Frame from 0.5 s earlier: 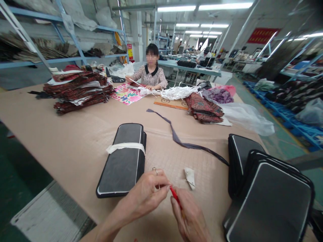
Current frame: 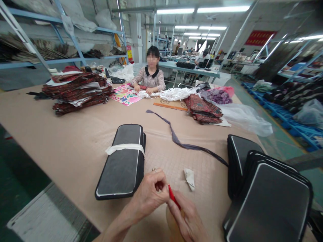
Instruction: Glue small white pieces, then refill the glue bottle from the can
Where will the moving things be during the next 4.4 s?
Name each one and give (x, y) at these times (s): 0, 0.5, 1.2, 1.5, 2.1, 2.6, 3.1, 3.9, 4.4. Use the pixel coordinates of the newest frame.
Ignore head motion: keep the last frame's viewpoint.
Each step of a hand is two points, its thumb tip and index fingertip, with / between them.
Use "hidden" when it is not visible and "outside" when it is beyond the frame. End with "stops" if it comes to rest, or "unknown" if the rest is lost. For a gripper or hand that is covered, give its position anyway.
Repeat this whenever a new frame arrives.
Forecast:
glue bottle with red nozzle: (174, 222) (171, 223) (170, 220) (168, 214) (173, 206) (169, 202) (169, 204) (169, 204) (172, 204)
left hand: (164, 190)/(164, 193) (170, 188)/(166, 194) (171, 183)/(169, 194) (167, 177)/(164, 189) (170, 172)/(167, 180) (167, 170)/(166, 162) (171, 176)/(169, 181) (167, 177)/(164, 184) (172, 178)/(169, 168)
right hand: (169, 201)/(162, 201) (170, 206)/(161, 219) (168, 202)/(158, 196) (168, 210)/(176, 174) (178, 209)/(171, 174) (173, 204)/(172, 174) (165, 197)/(167, 190) (168, 200)/(168, 194) (170, 194)/(170, 190)

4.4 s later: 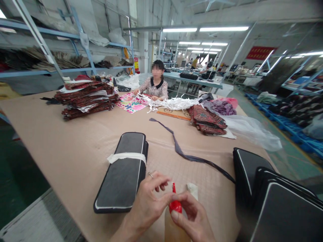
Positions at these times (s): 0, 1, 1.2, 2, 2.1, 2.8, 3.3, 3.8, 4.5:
glue bottle with red nozzle: (176, 224) (175, 206) (177, 204) (173, 203) (173, 204) (172, 208) (172, 211) (171, 214) (179, 216)
left hand: (176, 193)/(173, 181) (175, 180)/(176, 185) (169, 179)/(169, 188) (170, 169)/(171, 180) (170, 169)/(171, 180) (170, 175)/(167, 189) (167, 175)/(168, 189) (164, 175)/(165, 188) (164, 168)/(168, 172)
right hand: (174, 212)/(173, 207) (168, 195)/(171, 185) (176, 187)/(179, 178) (168, 191)/(169, 181) (168, 191)/(168, 181) unknown

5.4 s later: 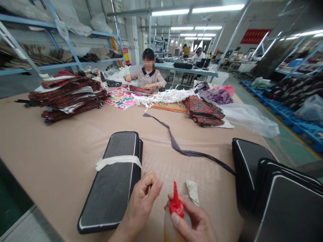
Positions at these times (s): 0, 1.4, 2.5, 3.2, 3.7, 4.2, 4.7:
glue bottle with red nozzle: (176, 223) (190, 214) (185, 232) (171, 215) (163, 234) outside hidden
small white cloth scrap: (192, 192) (192, 192) (192, 192) (192, 192) (194, 194) (125, 210) (37, 230)
left hand: (161, 181)/(154, 196) (167, 185)/(169, 175) (160, 176)/(162, 165) (180, 239)/(164, 188) outside/(161, 208) unknown
right hand: (170, 213)/(166, 205) (180, 206)/(182, 192) (180, 212)/(176, 199) (175, 205)/(179, 179) (194, 200)/(199, 187) unknown

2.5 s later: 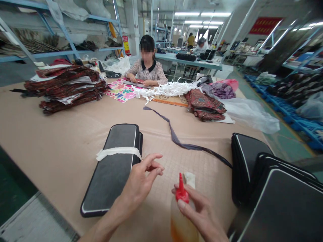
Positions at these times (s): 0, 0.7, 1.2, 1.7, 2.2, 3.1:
glue bottle with red nozzle: (183, 218) (169, 203) (161, 220) outside hidden outside
small white cloth scrap: (190, 181) (190, 181) (191, 185) (124, 199) (37, 217) hidden
left hand: (159, 167)/(162, 157) (177, 224)/(163, 179) (160, 235)/(159, 197) unknown
right hand: (179, 201)/(174, 189) (173, 194)/(178, 171) (191, 190)/(197, 179) unknown

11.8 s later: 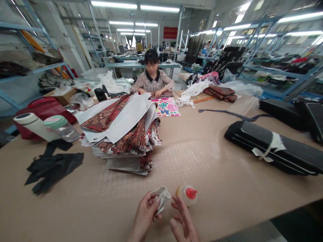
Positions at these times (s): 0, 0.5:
small white cloth scrap: (161, 199) (162, 210)
left hand: (162, 197)/(163, 197) (161, 196)/(160, 208)
right hand: (170, 219)/(174, 200) (169, 206)/(165, 204)

